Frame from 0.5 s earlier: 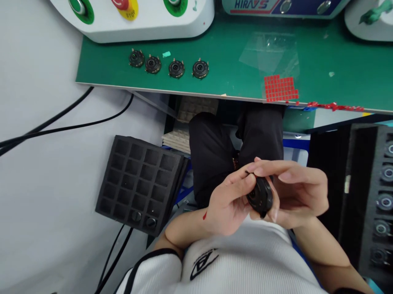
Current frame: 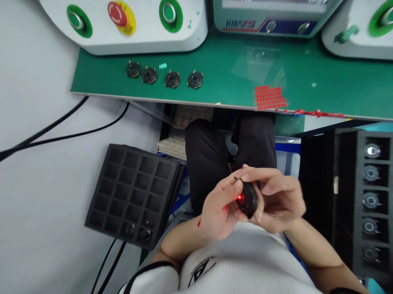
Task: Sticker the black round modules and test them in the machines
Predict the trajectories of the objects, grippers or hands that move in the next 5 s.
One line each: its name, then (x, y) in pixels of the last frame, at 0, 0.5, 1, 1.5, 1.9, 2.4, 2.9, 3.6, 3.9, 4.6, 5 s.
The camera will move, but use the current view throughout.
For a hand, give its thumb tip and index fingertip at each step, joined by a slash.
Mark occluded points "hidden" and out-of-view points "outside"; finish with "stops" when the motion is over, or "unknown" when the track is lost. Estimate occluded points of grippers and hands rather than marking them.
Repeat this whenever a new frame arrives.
black round module: (247, 198) (227, 100) (229, 88) stops
black round module: (129, 229) (129, 229) (129, 229) (129, 229) (129, 229) (128, 229) (127, 229) (202, 180) (255, 187) (262, 194) (260, 195)
small red sticker: (200, 223) (220, 132) (227, 118) (244, 138) (246, 145) hidden hidden hidden hidden (269, 205) (266, 204)
left hand: (243, 178)/(255, 192) (231, 96)/(228, 93) (223, 86)/(224, 78) (235, 117)/(240, 129) (235, 120)/(240, 135) (127, 216)/(133, 214) (133, 231)/(128, 226) (207, 195)/(188, 168) (250, 199)/(259, 173) (259, 203)/(269, 184) (260, 207)/(269, 183)
right hand: (238, 221)/(266, 191) (264, 150)/(271, 146) (256, 137)/(259, 138) (244, 145)/(259, 135) (249, 152)/(265, 150) unknown

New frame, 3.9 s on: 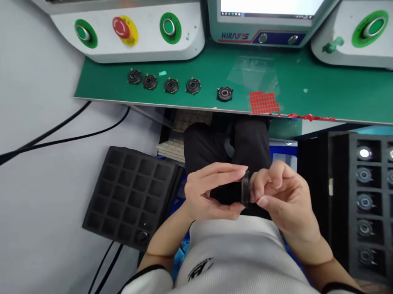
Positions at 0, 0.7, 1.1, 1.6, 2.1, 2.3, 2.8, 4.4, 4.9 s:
black round module: (246, 187) (253, 194) (251, 195) (229, 168) (225, 176) (229, 183) (237, 185) (240, 202) (244, 209)
small red sticker: hidden (258, 204) (255, 203) (226, 160) (225, 175) (230, 180) hidden hidden hidden
left hand: (242, 199)/(247, 173) (249, 202)/(256, 183) (250, 206)/(256, 182) (224, 165)/(239, 159) (229, 180)/(235, 176) (234, 187)/(242, 180) (243, 196)/(247, 182) (236, 188)/(249, 197) (236, 183)/(250, 206)
right hand: (254, 198)/(274, 189) (253, 210)/(282, 199) (252, 205)/(275, 193) (269, 172)/(274, 181) (259, 180)/(264, 186) (251, 182)/(250, 177) (239, 188)/(234, 170) (233, 220)/(255, 196) (241, 237)/(265, 225)

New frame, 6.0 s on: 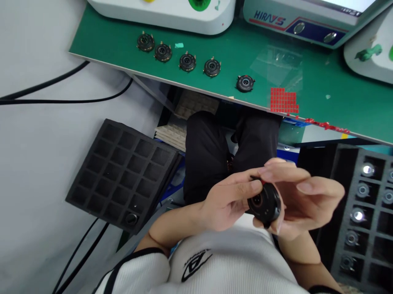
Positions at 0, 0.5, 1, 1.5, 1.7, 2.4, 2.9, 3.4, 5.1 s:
black round module: (264, 202) (254, 196) (253, 148) (264, 131) (272, 123) (276, 134) (285, 148) (299, 156) hidden
left hand: (263, 179)/(276, 207) (256, 172)/(269, 186) (258, 123)/(265, 146) (271, 110)/(269, 135) (265, 95)/(262, 112) (243, 91)/(244, 81) (242, 85)/(240, 81) (240, 80)/(239, 77) (251, 1)/(252, 3)
right hand: (258, 227)/(304, 193) (241, 219)/(281, 197) (244, 168)/(266, 154) (254, 147)/(284, 135) (264, 136)/(295, 129) (267, 143)/(293, 141) (269, 155)/(302, 157) (282, 164)/(313, 166) (339, 63)/(341, 58)

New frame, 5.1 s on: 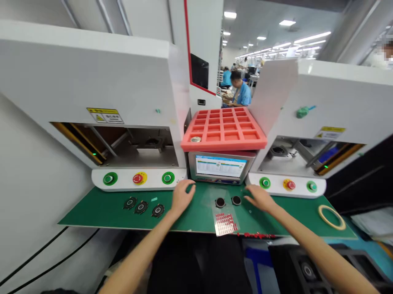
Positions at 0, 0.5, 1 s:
right hand: (245, 194)/(246, 190) (281, 151)/(284, 148) (278, 144)/(280, 141)

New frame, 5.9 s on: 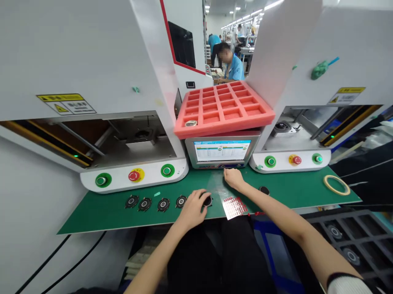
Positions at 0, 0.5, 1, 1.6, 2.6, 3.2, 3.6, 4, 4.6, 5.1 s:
black round module: (207, 200) (206, 204) outside outside (221, 265) (249, 283) (355, 284) outside outside outside
black round module: (264, 191) (264, 191) (264, 191) (264, 191) (264, 191) (264, 191) (264, 191) (264, 191) (265, 188) (271, 290)
left hand: (205, 206)/(212, 197) (207, 198)/(212, 195) (220, 282)/(221, 267) outside (217, 266)/(214, 255) (240, 274)/(232, 266) (266, 267)/(267, 262) (268, 258)/(266, 262) (267, 258)/(266, 261) outside/(277, 292)

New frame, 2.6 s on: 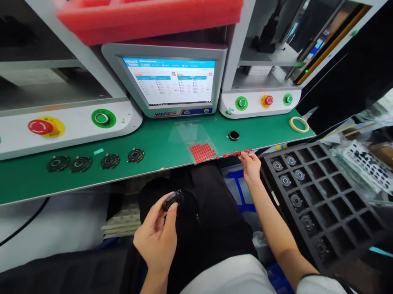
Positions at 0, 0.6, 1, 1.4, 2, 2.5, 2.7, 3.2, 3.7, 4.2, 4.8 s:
black round module: (173, 200) (203, 208) (301, 187) (317, 200) (314, 200) (310, 200) stops
black round module: (233, 136) (233, 136) (233, 136) (233, 136) (234, 133) (226, 209) (221, 219) (220, 231) (217, 232) (162, 208) (175, 208)
left hand: (174, 204)/(169, 195) (200, 205)/(194, 202) (230, 197)/(231, 194) (234, 192)/(232, 196) (234, 192)/(232, 195) (219, 216)/(235, 210) (223, 221)/(224, 214) (214, 233)/(220, 225) (211, 234)/(216, 225) (167, 213)/(162, 208) (175, 211)/(172, 206)
right hand: (247, 148)/(245, 148) (203, 208)/(202, 193) (287, 183)/(285, 179) (307, 185)/(307, 190) (230, 138)/(234, 129) (228, 229)/(235, 200) (227, 236)/(232, 209) (233, 229)/(240, 233) (229, 230)/(238, 233) (233, 184)/(244, 187) (233, 151)/(231, 151)

